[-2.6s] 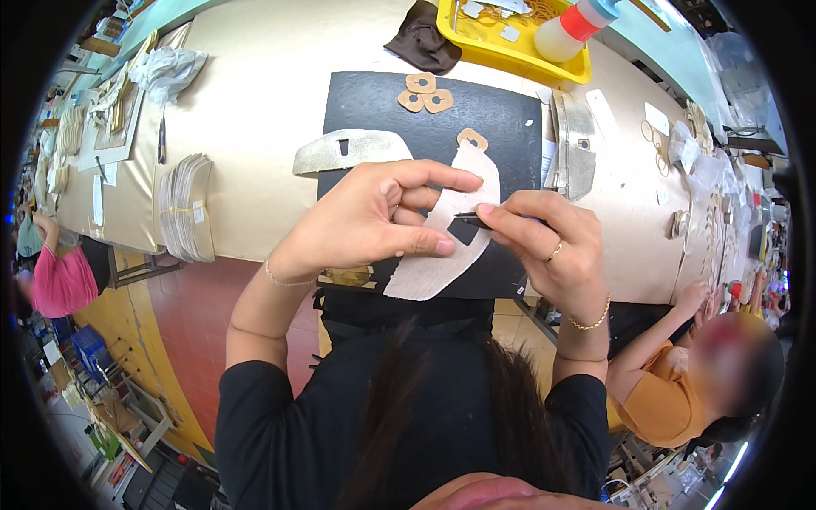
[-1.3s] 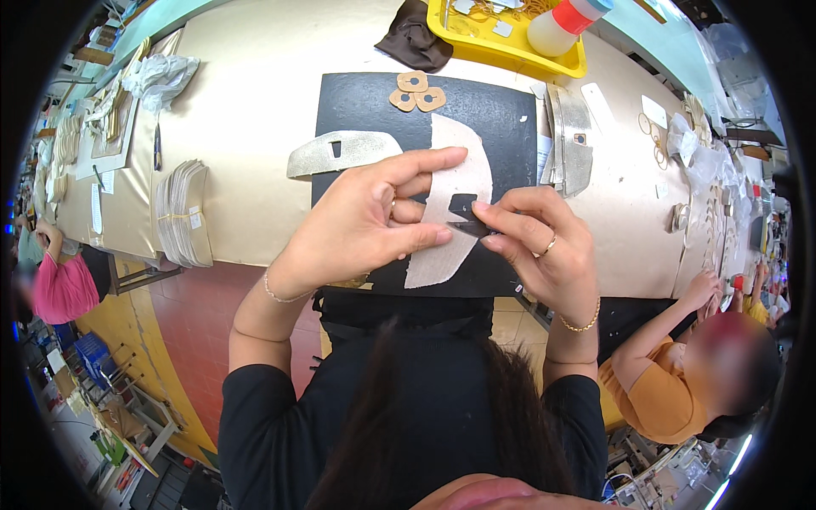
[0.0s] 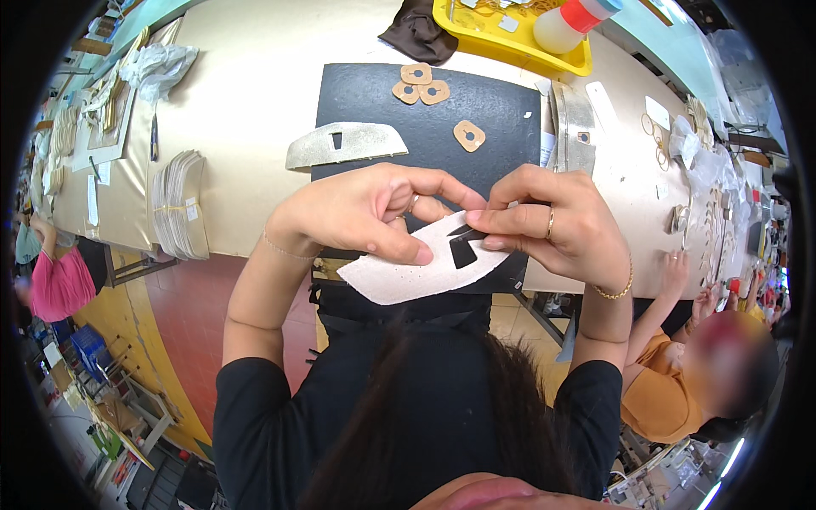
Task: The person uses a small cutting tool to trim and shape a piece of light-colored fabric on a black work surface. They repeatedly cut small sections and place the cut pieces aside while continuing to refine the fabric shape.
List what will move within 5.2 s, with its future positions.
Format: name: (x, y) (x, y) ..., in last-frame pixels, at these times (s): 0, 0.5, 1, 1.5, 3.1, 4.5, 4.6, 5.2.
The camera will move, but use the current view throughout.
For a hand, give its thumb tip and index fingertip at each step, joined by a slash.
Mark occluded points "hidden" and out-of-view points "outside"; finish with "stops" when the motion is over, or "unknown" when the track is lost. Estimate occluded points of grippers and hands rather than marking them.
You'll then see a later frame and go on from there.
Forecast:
purple-handled thread snips: (474, 232) (532, 243) (507, 225) (475, 246) (494, 176) (483, 170) (483, 170) (494, 181)
light fabric piece with cutout: (436, 259) (437, 251) (469, 229) (434, 254) (433, 184) (432, 179) (442, 179) (435, 184)
tan patch with round hole: (469, 135) (469, 135) (449, 160) (437, 175) (438, 178) stops
left hand: (432, 261)/(476, 210) (429, 251)/(478, 209) (459, 143)/(480, 129) (422, 188)/(429, 168) (420, 186)/(417, 168) (411, 188)/(424, 164) (416, 200)/(437, 180) (392, 200)/(421, 177)
right hand: (488, 245)/(477, 220) (513, 256)/(510, 218) (495, 231)/(496, 213) (467, 251)/(460, 232) (471, 179)/(479, 159) (471, 174)/(474, 156) (472, 174)/(474, 157) (479, 181)/(488, 174)

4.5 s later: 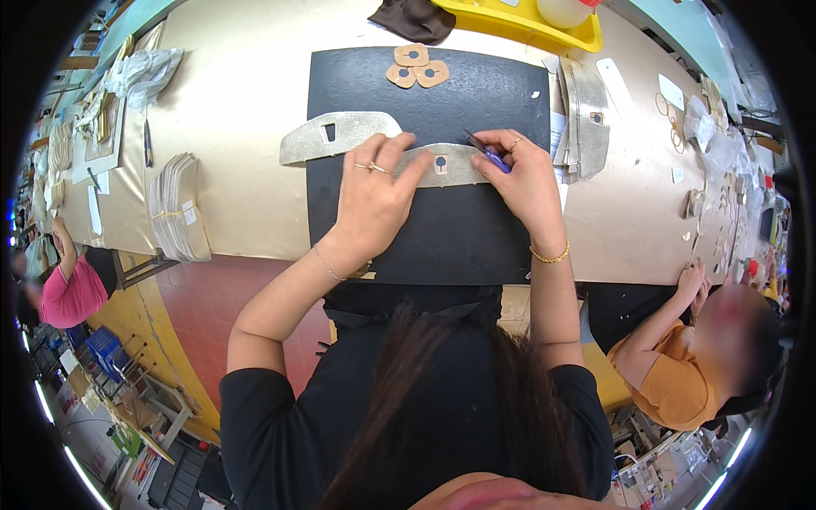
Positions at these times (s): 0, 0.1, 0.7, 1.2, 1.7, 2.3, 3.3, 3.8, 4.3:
purple-handled thread snips: (490, 154) (490, 154) (502, 165) (587, 166) (615, 174) (507, 201) (488, 207) (489, 205) (487, 198)
light fabric piece with cutout: (435, 167) (446, 167) (438, 171) (529, 113) (593, 114) stops
light fabric piece with cutout: (340, 133) (340, 133) (340, 133) (347, 127) (297, 94) (426, 179) (439, 191) stops
tan patch with round hole: (441, 164) (441, 164) (444, 170) (540, 126) (596, 117) stops
left hand: (413, 176)/(426, 151) (419, 188)/(440, 167) (394, 190)/(423, 165) (335, 151)/(331, 132) (281, 116)/(284, 98) (410, 199)/(416, 135) (427, 220)/(443, 163) (429, 217)/(443, 161) (431, 214)/(445, 159)
right hand: (477, 159)/(480, 139) (478, 158)/(480, 140) (486, 166)/(495, 158) (565, 157)/(570, 153) (600, 166)/(603, 162) (473, 217)/(496, 180) (469, 226)/(489, 199) (472, 217)/(490, 199) (474, 209)/(489, 192)

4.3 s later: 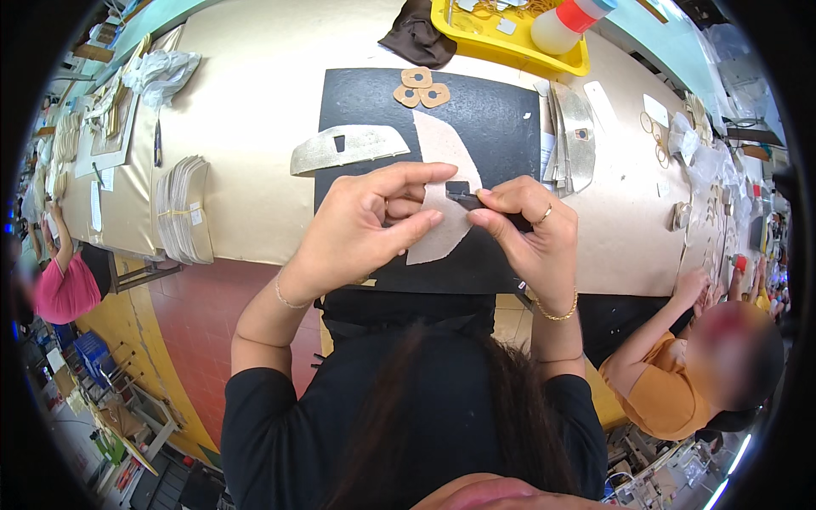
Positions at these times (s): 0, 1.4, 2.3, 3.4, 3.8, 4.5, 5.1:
purple-handled thread snips: (482, 205) (493, 197) (490, 198) (499, 183) (496, 177) (498, 183) (502, 179)
light fabric piece with cutout: (442, 189) (451, 200) (456, 198) (439, 136) (441, 139) stops
left hand: (432, 218)/(446, 169) (436, 229)/(450, 170) (438, 229)/(452, 173) (444, 202)/(437, 146) (448, 200)/(440, 152) (444, 198)/(456, 159) (449, 198)/(458, 155)
right hand: (470, 216)/(484, 200) (492, 208)/(508, 202) (487, 211)/(508, 203) (472, 199)/(500, 178) (474, 193)/(500, 181) (478, 199)/(505, 184) (482, 189)/(508, 185)

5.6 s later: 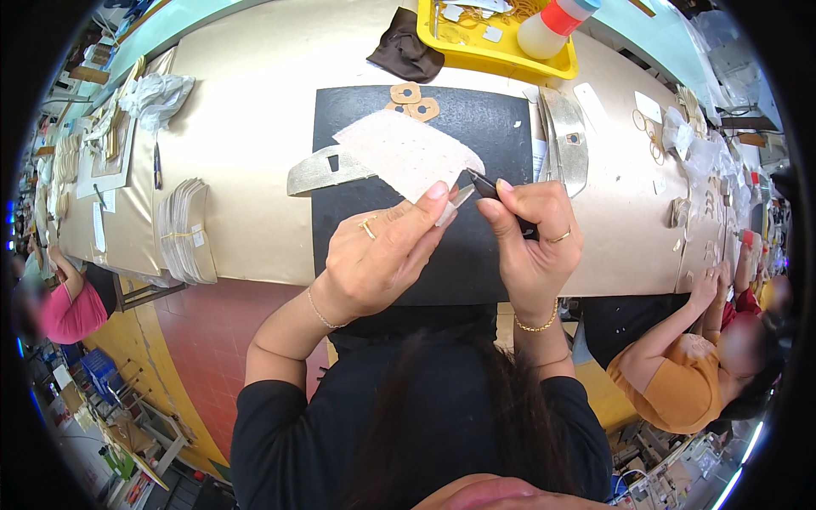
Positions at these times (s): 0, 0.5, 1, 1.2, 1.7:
purple-handled thread snips: (492, 193) (524, 204) (447, 106) (439, 103) (469, 184)
light fabric piece with cutout: (426, 161) (439, 167) (350, 202) (367, 204) (397, 204)
tan patch with round hole: (423, 108) (423, 108) (423, 111) (423, 119) (454, 191)
left hand: (440, 215)/(445, 178) (432, 216)/(422, 158) (328, 183)/(379, 178) (327, 178)/(396, 182) (395, 238)/(395, 196)
right hand: (473, 203)/(499, 198) (494, 210)/(522, 194) (426, 116)/(441, 92) (422, 115)/(443, 103) (454, 186)/(464, 167)

